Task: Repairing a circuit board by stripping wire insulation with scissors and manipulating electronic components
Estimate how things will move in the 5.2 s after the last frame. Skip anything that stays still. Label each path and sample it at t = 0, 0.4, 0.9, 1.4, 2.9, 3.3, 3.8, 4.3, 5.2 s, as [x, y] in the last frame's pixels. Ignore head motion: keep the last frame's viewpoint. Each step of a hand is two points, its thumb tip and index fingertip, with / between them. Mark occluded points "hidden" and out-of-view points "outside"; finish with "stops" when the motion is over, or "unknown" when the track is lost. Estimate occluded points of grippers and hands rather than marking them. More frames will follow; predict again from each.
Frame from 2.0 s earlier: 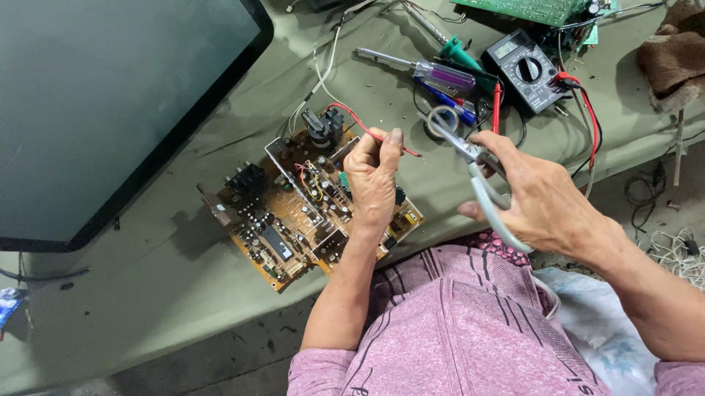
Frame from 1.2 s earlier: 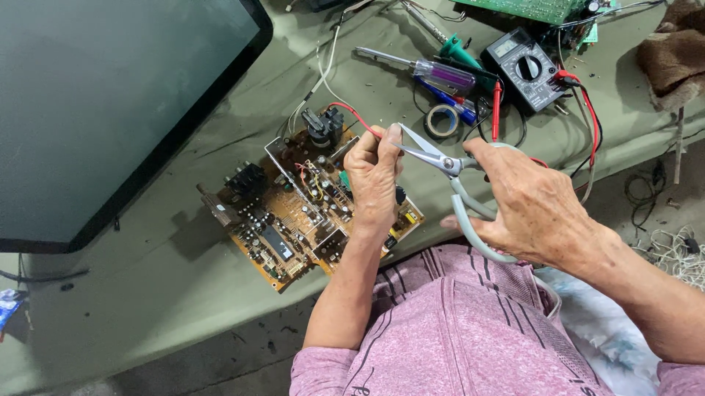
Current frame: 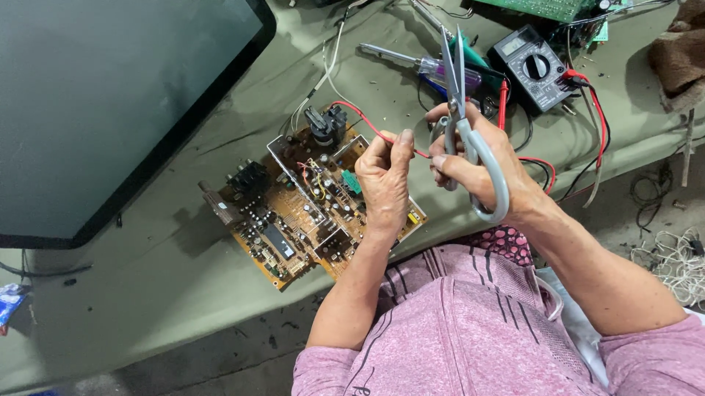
gray-handled scissors: [464, 126] [468, 124] [471, 122] [479, 153] [463, 182] [463, 183] [462, 184] [474, 175] [464, 178]
left hand: [409, 135]/[411, 154] [408, 142]/[412, 156] [403, 145]/[409, 151] [402, 142]/[401, 155] [396, 142]/[400, 155] stops
right hand: [434, 162]/[427, 118] [437, 161]/[430, 116] [432, 160]/[428, 118] [461, 188]/[459, 130] [468, 222]/[475, 156] [465, 224]/[475, 155] [458, 220]/[470, 161] [469, 228]/[471, 154] [463, 233]/[477, 150]

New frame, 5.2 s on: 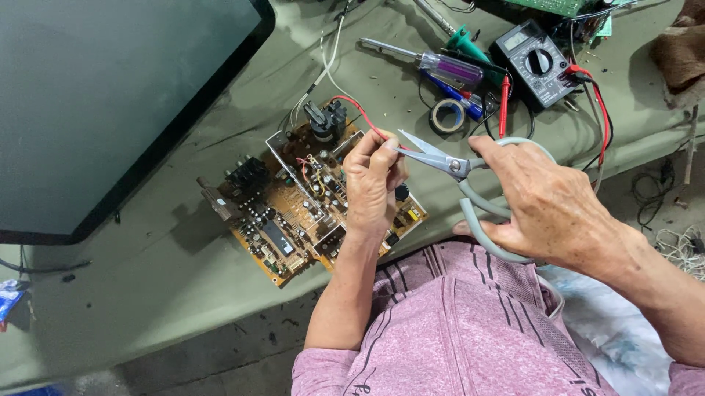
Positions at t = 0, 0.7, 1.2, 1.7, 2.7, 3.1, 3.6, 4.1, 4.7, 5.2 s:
right hand: [463, 227]/[477, 143] [460, 231]/[477, 149] [455, 212]/[473, 149] [459, 206]/[474, 150] [461, 229]/[467, 154] [461, 236]/[467, 155] [454, 234]/[471, 155] [458, 209]/[476, 158] [468, 220]/[480, 143] [455, 231]/[480, 143]

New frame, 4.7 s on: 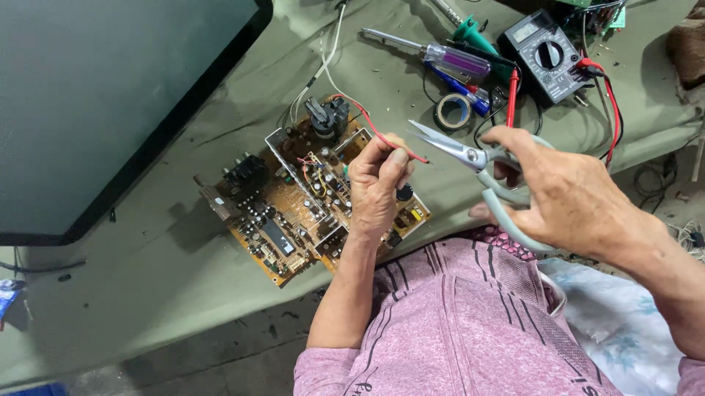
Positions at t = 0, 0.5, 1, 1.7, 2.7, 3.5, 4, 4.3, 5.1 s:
gray-handled scissors: [483, 164] [474, 173] [474, 180] [494, 161] [472, 173] [471, 178] [471, 177] [485, 166] [476, 182]
right hand: [475, 222]/[489, 142] [461, 233]/[489, 143] [461, 237]/[485, 137] [489, 213]/[489, 142] [466, 233]/[488, 140] [467, 211]/[489, 147] [468, 210]/[489, 149] [475, 220]/[487, 147] [474, 241]/[473, 157]

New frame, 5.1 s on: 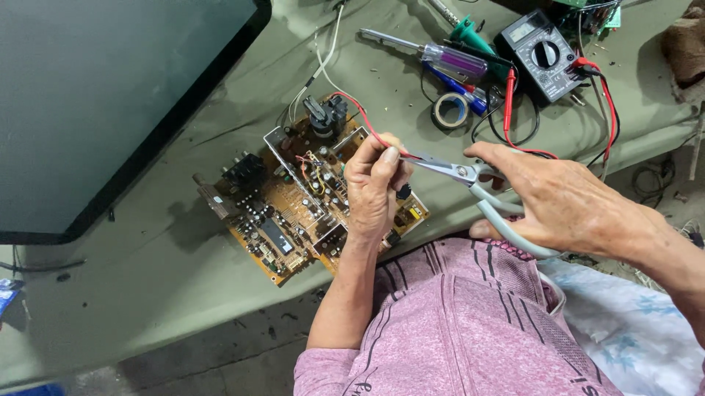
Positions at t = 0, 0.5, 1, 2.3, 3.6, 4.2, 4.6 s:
gray-handled scissors: [474, 178] [468, 175] [466, 177] [475, 165] [388, 118] stops
red insulated wire: [370, 126] [370, 128] [369, 129] [368, 130] [351, 125] [326, 104] [327, 105]
left hand: [395, 149]/[401, 151] [396, 150]/[401, 152] [393, 151]/[399, 153] [391, 150]/[397, 156] [353, 146]/[372, 149] [318, 157]/[319, 145] [307, 159]/[311, 157]
right hand: [472, 237]/[470, 153] [467, 235]/[481, 150] [460, 220]/[483, 152] [469, 203]/[488, 147] [366, 156]/[352, 143] [326, 146]/[321, 146] [319, 156]/[315, 155]

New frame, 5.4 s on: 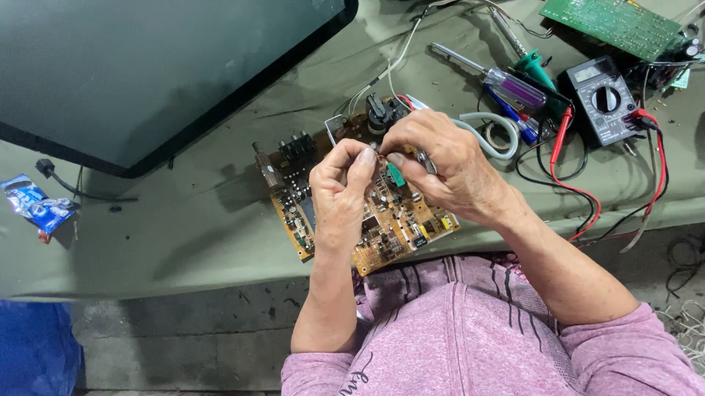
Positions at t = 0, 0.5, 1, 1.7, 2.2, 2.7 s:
gray-handled scissors: [452, 123] [452, 123] [452, 123] [451, 126] [450, 120] [510, 107]
red insulated wire: [408, 103] [418, 106] [422, 108] [425, 124] stops
left hand: [370, 151]/[380, 164] [382, 158]/[394, 168] [388, 160]/[398, 169] [389, 156]/[400, 164] [393, 162]/[402, 167] [397, 163]/[406, 167]
right hand: [389, 153]/[379, 151] [397, 157]/[396, 153] [401, 156]/[394, 157] [473, 163]/[481, 131] [466, 154]/[481, 121] [502, 139]/[502, 125]

